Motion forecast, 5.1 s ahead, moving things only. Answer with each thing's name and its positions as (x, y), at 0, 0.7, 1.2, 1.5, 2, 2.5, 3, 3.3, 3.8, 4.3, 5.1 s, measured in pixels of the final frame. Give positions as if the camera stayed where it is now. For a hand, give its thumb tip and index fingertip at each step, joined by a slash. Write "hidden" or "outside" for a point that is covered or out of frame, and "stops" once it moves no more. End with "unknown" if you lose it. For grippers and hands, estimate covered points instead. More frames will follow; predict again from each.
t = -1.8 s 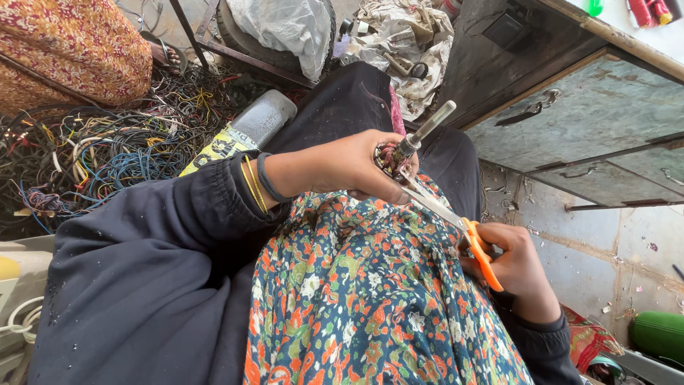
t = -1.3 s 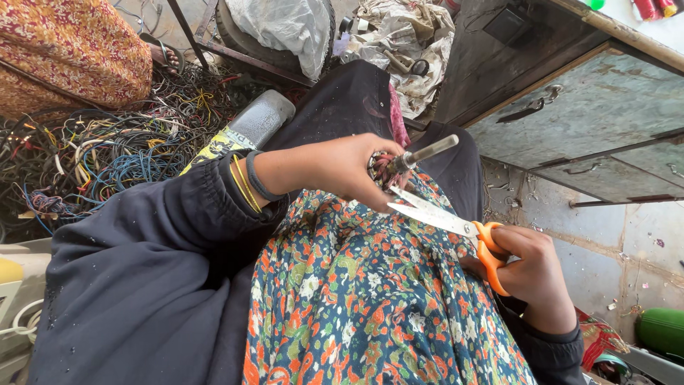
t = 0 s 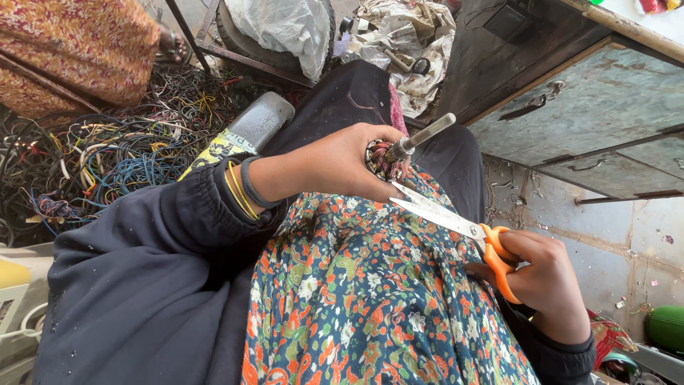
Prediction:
motor armature with copper windings: (393, 155) (397, 171) (400, 170) (399, 162) (392, 141) (384, 124) (385, 128) (384, 144) (384, 147) (391, 142) (396, 171)
orange-handled scissors: (476, 231) (472, 234) (459, 226) (456, 221) (450, 218) (452, 212) (456, 213) (458, 218) (466, 220) (474, 230) (458, 264)
left hand: (396, 199)/(408, 169) (393, 221)/(405, 194) (394, 220)/(406, 201) (396, 213)/(405, 192) (396, 174)/(400, 149) (383, 149)/(382, 131) (390, 170)/(399, 147) (382, 182)/(389, 161) (387, 191)/(396, 167) (391, 195)/(400, 170) (379, 220)/(402, 199)
right hand: (469, 269)/(508, 258) (465, 273)/(500, 256) (456, 263)/(464, 241) (452, 255)/(457, 236) (448, 252)/(453, 239) (452, 245)/(457, 235) (454, 245)/(465, 235) (456, 252)/(481, 241) (458, 253)/(494, 247) (460, 264)/(500, 260) (444, 294)/(485, 302)

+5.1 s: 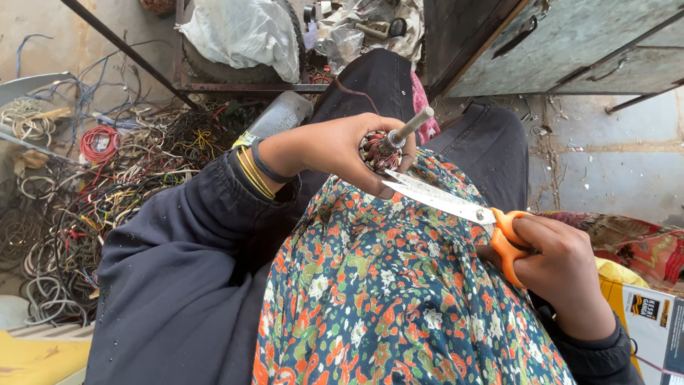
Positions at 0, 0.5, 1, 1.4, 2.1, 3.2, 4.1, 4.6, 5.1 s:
motor armature with copper windings: (387, 147) (394, 148) (397, 158) (403, 171) (405, 134) (410, 108) (359, 87) (362, 114) (361, 123)
orange-handled scissors: (484, 216) (490, 219) (488, 217) (482, 228) (474, 223) (465, 195) (569, 25) outside hidden
left hand: (386, 199)/(402, 171) (394, 198)/(414, 168) (398, 204)/(415, 173) (402, 217)/(421, 189) (408, 149)/(406, 122) (412, 120)/(409, 101) (390, 116)/(380, 95) (383, 150)/(394, 120) (388, 157)/(390, 123)
right hand: (479, 250)/(523, 244) (482, 252)/(525, 249) (479, 249)/(522, 244) (482, 257)/(500, 244) (481, 264)/(479, 257) (452, 228)/(464, 226) (559, 80)/(564, 74) outside outside

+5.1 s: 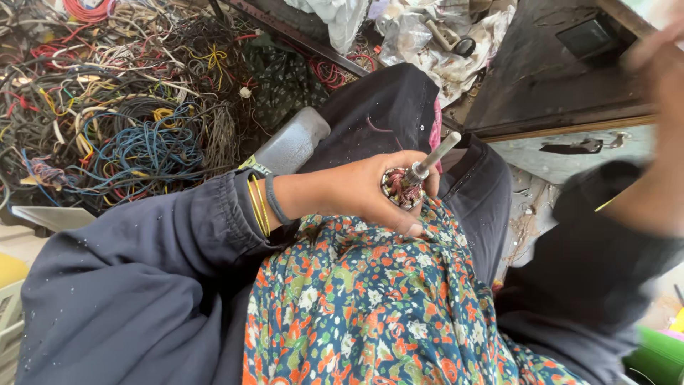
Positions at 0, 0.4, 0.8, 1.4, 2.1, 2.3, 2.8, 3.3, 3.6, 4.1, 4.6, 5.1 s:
motor armature with copper windings: (407, 182) (407, 186) (418, 202) (418, 214) (420, 222) (420, 220) (422, 221) (428, 202) (427, 200) (430, 206) (436, 210) (436, 206)
left hand: (417, 235)/(434, 196) (417, 232)/(431, 191) (415, 251)/(442, 215) (414, 270)/(456, 220) (410, 264)/(454, 220) (414, 261)/(455, 216) (414, 267)/(458, 218) (433, 251)/(455, 190) (430, 247)/(452, 192) (436, 243)/(454, 197) (438, 255)/(459, 201) (436, 250)/(456, 209)
right hand: (579, 103)/(609, 84) (438, 220)/(428, 198) (441, 235)/(415, 209) (442, 236)/(442, 232) (435, 250)/(421, 242) (435, 243)/(427, 237) (444, 236)/(452, 237) (436, 231)/(448, 228) (436, 223)/(442, 214) (436, 226)/(448, 225) (441, 227)/(455, 229) (437, 238)/(459, 239)

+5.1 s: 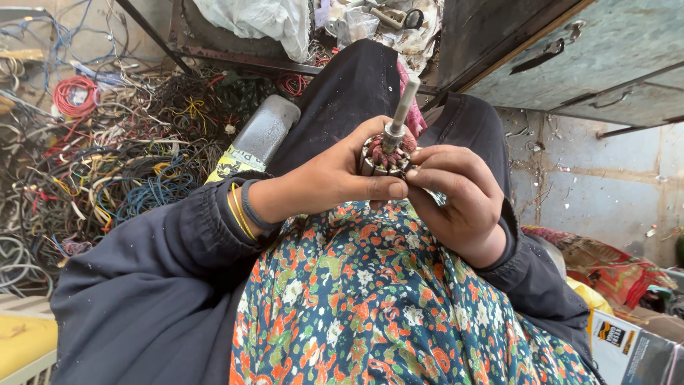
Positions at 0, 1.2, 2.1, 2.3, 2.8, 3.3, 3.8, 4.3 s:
motor armature with copper windings: (388, 148) (394, 166) (393, 178) (391, 176) (397, 179) (403, 169) (424, 174) (466, 216)
left hand: (400, 187)/(410, 145) (406, 210)/(414, 150) (398, 225)/(408, 156) (396, 220)/(410, 155) (401, 227)/(410, 146) (412, 202)/(428, 154) (427, 196)/(489, 161) (463, 233)/(512, 222)
right hand: (401, 179)/(418, 170) (403, 189)/(429, 148) (418, 178)/(415, 164) (417, 178)/(416, 160) (409, 196)/(413, 174) (423, 182)/(426, 166) (450, 217)/(464, 200) (470, 244)/(490, 218)

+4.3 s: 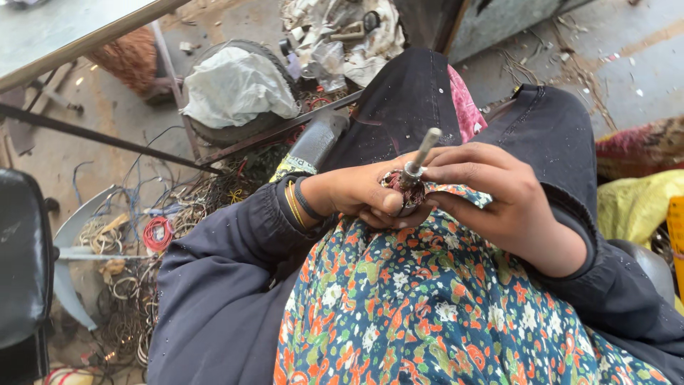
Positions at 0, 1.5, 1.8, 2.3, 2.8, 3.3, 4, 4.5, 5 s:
motor armature with copper windings: (407, 182) (457, 141) (431, 140) (404, 145) (378, 144) (358, 148) (363, 144) (374, 144) (397, 134)
left hand: (392, 201)/(464, 162) (467, 174)/(471, 129) (445, 171)/(438, 109) (419, 177)/(408, 117) (397, 171)/(377, 113) (379, 171)/(350, 115) (382, 169)/(351, 109) (389, 170)/(365, 107) (413, 161)/(394, 97)
right hand: (433, 202)/(429, 173) (477, 152)/(478, 138) (448, 156)/(450, 136) (423, 163)/(407, 156) (402, 154)/(382, 150) (383, 159)/(363, 154) (385, 156)/(375, 149) (392, 155)/(381, 147) (418, 140)/(411, 131)

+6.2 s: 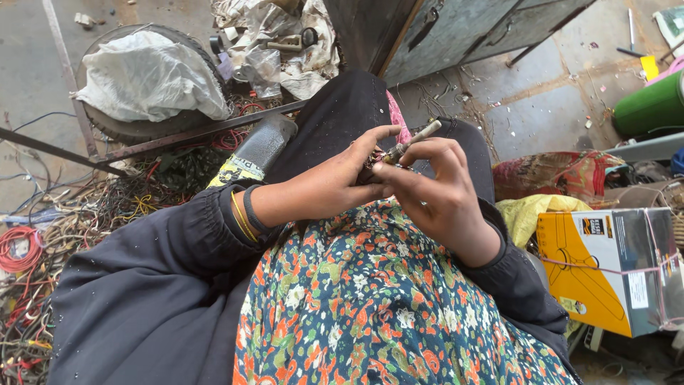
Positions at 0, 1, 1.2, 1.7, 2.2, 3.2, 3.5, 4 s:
motor armature with copper windings: (386, 159) (407, 164) (403, 163) (405, 166) (403, 157) (403, 154) (402, 150) (390, 159)
left hand: (389, 192)/(398, 127) (404, 196)/(422, 128) (402, 194)/(419, 127) (406, 197)/(423, 135) (405, 184)/(419, 131) (409, 185)/(422, 115) (404, 182)/(419, 122) (394, 187)/(408, 144)
right hand: (395, 186)/(384, 169) (416, 176)/(421, 168) (405, 185)/(410, 174) (424, 175)/(433, 168) (440, 169)/(443, 144) (426, 164)/(424, 156) (419, 166)/(418, 156) (399, 195)/(402, 175)

